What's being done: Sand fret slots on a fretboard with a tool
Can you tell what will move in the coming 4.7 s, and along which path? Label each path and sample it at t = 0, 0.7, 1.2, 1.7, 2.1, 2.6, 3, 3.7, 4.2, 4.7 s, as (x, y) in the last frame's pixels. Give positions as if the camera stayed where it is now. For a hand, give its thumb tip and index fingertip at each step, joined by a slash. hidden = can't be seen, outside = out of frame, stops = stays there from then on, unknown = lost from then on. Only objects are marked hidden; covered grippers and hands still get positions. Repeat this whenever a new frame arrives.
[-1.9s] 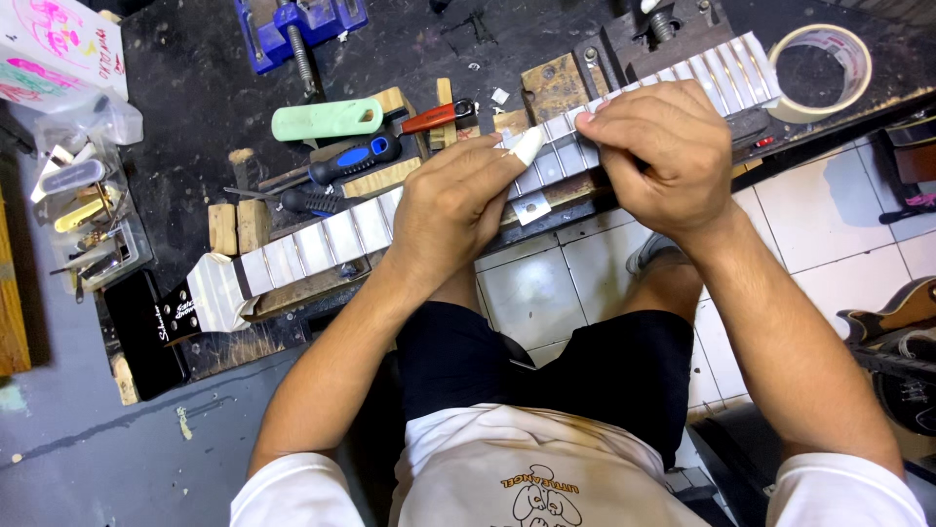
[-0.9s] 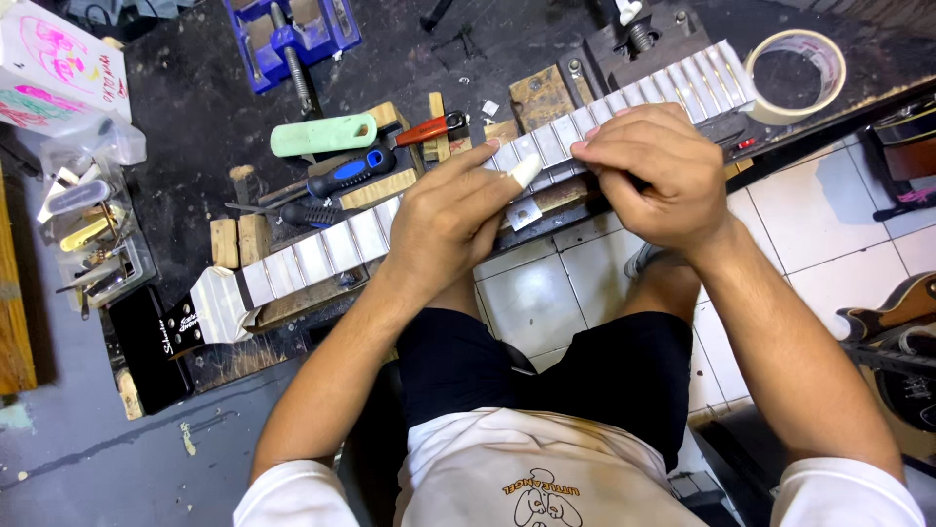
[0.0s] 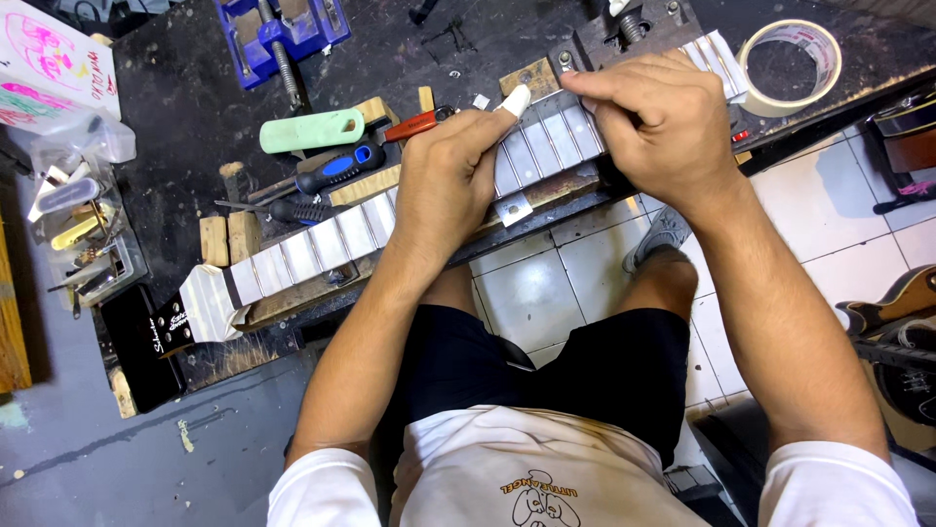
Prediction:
large flat metal fret rocker: (544, 104) (548, 109) (562, 194) (565, 192) hidden hidden hidden hidden hidden hidden
left hand: (498, 131)/(519, 113) (507, 132)/(519, 125) (485, 137)/(512, 121) (503, 145)/(519, 101) (517, 137)/(530, 127) (504, 144)/(518, 141) (520, 148)/(524, 135) (511, 147)/(522, 132) stops
right hand: (599, 90)/(566, 80) (586, 90)/(572, 84) (585, 209)/(594, 195) (572, 207)/(586, 190) (524, 228)/(530, 233) (466, 260)/(477, 273) (480, 247)/(492, 258) (492, 236)/(503, 245) (489, 244)/(498, 252) (481, 245)/(489, 251)

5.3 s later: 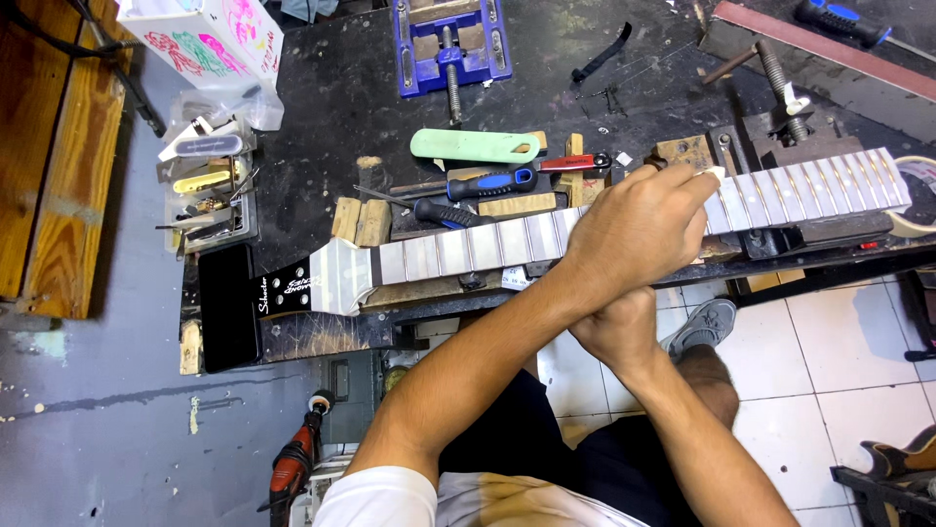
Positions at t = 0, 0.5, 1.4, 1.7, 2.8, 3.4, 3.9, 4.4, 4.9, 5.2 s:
small flat metal fret rocker: hidden hidden (750, 176) (748, 174) (740, 174) (754, 189) (754, 191) (752, 190) (763, 206) (761, 205)
left hand: (691, 206)/(704, 196) (688, 193)/(719, 182) (735, 180)/(741, 176) (732, 180)/(733, 175) (718, 181)/(721, 186) (724, 199)/(731, 193) (722, 200)/(730, 198) (717, 202)/(729, 199) (735, 212)/(737, 217) (728, 213)/(733, 216)
right hand: (582, 301)/(585, 306) (624, 302)/(621, 303) (774, 167)/(765, 160) (771, 164)/(762, 160) (772, 168)/(756, 168) (786, 180)/(773, 178) (798, 185)/(773, 185) (788, 182)/(771, 184) (797, 196)/(781, 197) (789, 193)/(779, 199)

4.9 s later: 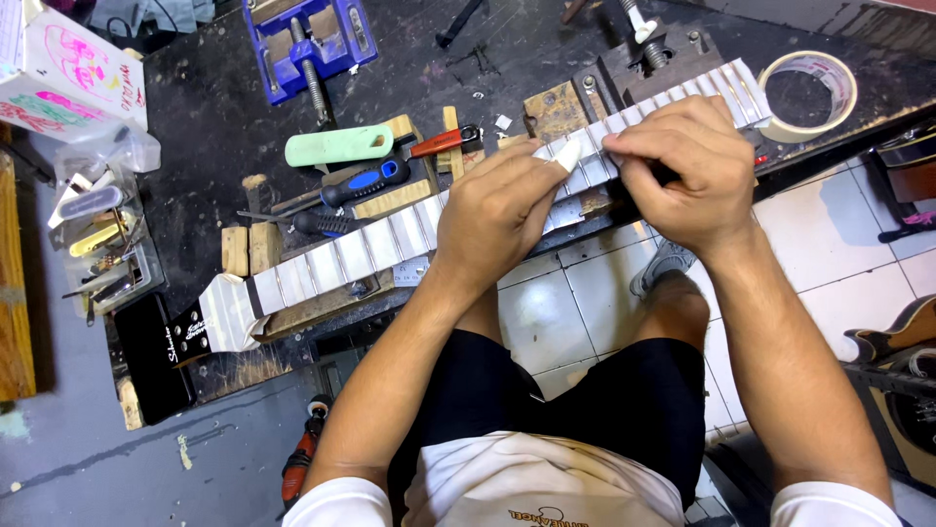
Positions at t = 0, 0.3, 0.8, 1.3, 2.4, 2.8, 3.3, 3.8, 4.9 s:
small flat metal fret rocker: (591, 158) (589, 157) (595, 170) (598, 172) (599, 179) (592, 161) (585, 152) (586, 142) (594, 130)
left hand: (559, 172)/(564, 176) (557, 174)/(562, 176) (564, 187)/(567, 188) (564, 190)/(572, 189) (565, 196)/(576, 190) (559, 182)/(567, 179) (549, 169)/(559, 177) (555, 164)/(562, 166) (562, 151)/(573, 143)
right hand: (628, 138)/(608, 144) (619, 137)/(607, 146) (625, 145)/(612, 154) (631, 148)/(616, 160) (631, 155)/(622, 167) (623, 145)/(609, 149) (621, 138)/(604, 144) (623, 133)/(602, 132) (634, 110)/(607, 112)

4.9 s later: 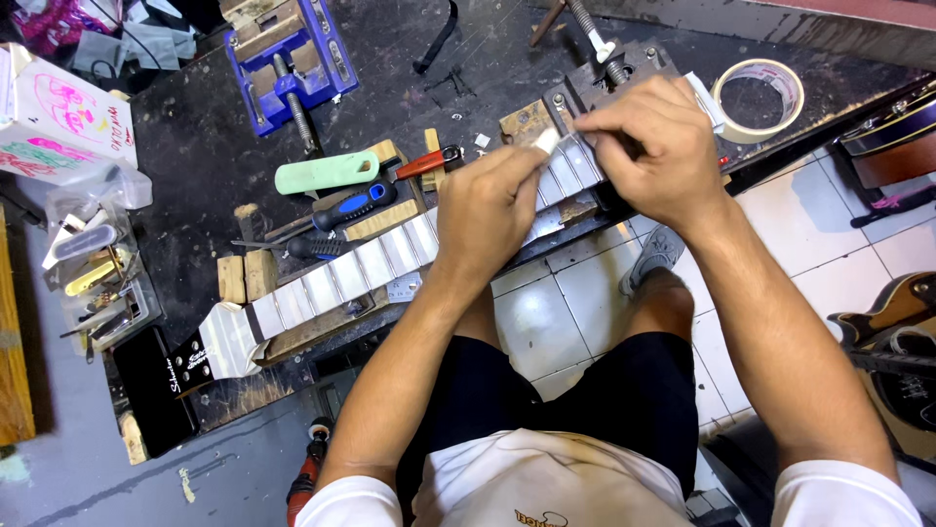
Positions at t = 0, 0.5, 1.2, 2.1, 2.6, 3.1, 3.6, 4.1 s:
small flat metal fret rocker: (566, 143) (569, 147) (579, 165) (586, 167) (591, 177) (593, 180) (591, 177) (584, 122)
left hand: (538, 164)/(548, 157) (536, 166)/(548, 168) (544, 179)/(556, 182) (547, 183)/(559, 186) (558, 190)/(565, 193) (556, 195)/(566, 196) (560, 190)/(563, 199) (554, 135)/(562, 136)
right hand: (601, 123)/(577, 127) (607, 134)/(585, 140) (622, 147)/(595, 154) (619, 147)/(598, 155) (618, 156)/(606, 167) (622, 157)/(608, 165) (611, 163)/(608, 163) (616, 107)/(597, 106)

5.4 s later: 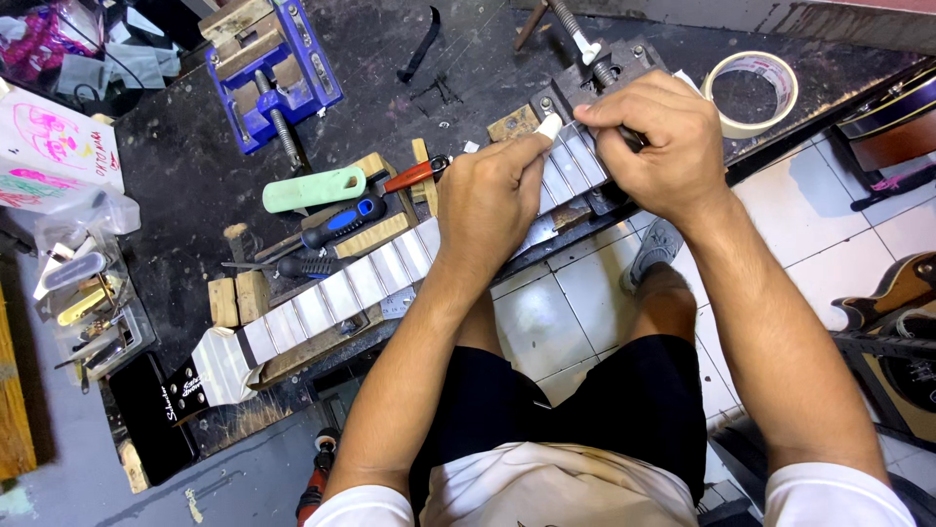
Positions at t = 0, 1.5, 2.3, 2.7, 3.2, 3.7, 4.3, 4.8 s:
small flat metal fret rocker: (567, 132) (588, 155) (592, 166) (596, 174) (597, 175) (599, 176) (600, 179) (591, 145)
left hand: (540, 151)/(551, 142) (559, 177)/(579, 176) (562, 187)/(569, 184) (568, 195)/(572, 200) (565, 196)/(571, 198) (566, 196)/(570, 200) (571, 196)/(572, 199) (569, 165)/(576, 150)
right hand: (608, 113)/(581, 119) (615, 137)/(597, 148) (632, 142)/(603, 152) (636, 151)/(609, 160) (631, 149)/(610, 162) (634, 150)/(615, 162) (623, 151)/(617, 170) (626, 129)/(605, 127)

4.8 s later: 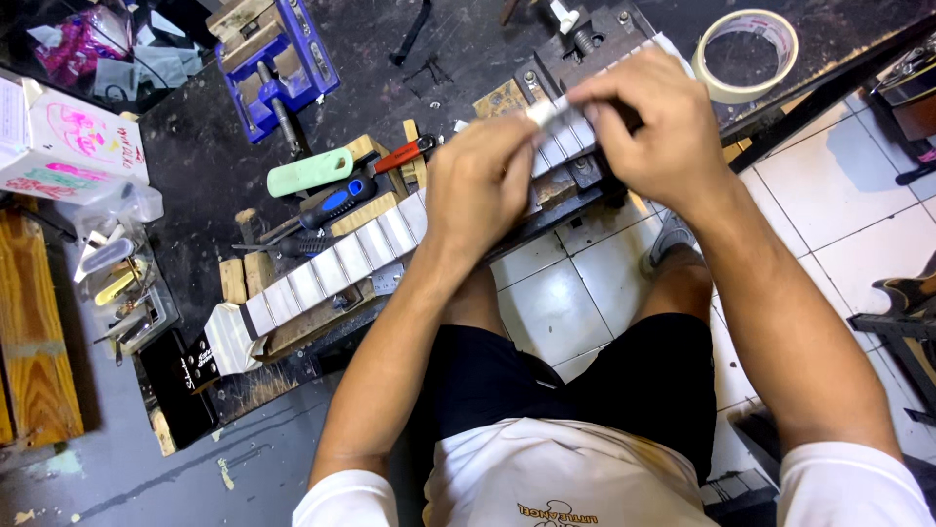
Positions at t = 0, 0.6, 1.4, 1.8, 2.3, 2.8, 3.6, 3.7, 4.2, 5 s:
small flat metal fret rocker: (560, 116) (553, 89) (554, 90) (565, 98) (565, 101) (575, 120) (577, 119) (577, 120) (585, 130) (587, 135)
left hand: (538, 137)/(545, 122) (531, 103)/(537, 98) (529, 108)/(540, 105) (535, 127)/(548, 119) (538, 125)/(547, 123) (539, 143)/(553, 140) (531, 142)/(554, 134) (536, 141)/(555, 135) (538, 149)/(558, 152) (549, 151)/(559, 150)
right hand: (595, 98)/(573, 97) (588, 77)/(568, 70) (588, 71)/(566, 70) (611, 87)/(576, 90) (604, 87)/(578, 94) (614, 99)/(584, 105) (609, 96)/(589, 108) (611, 97)/(588, 109) (606, 102)/(600, 113) (615, 110)/(601, 114)

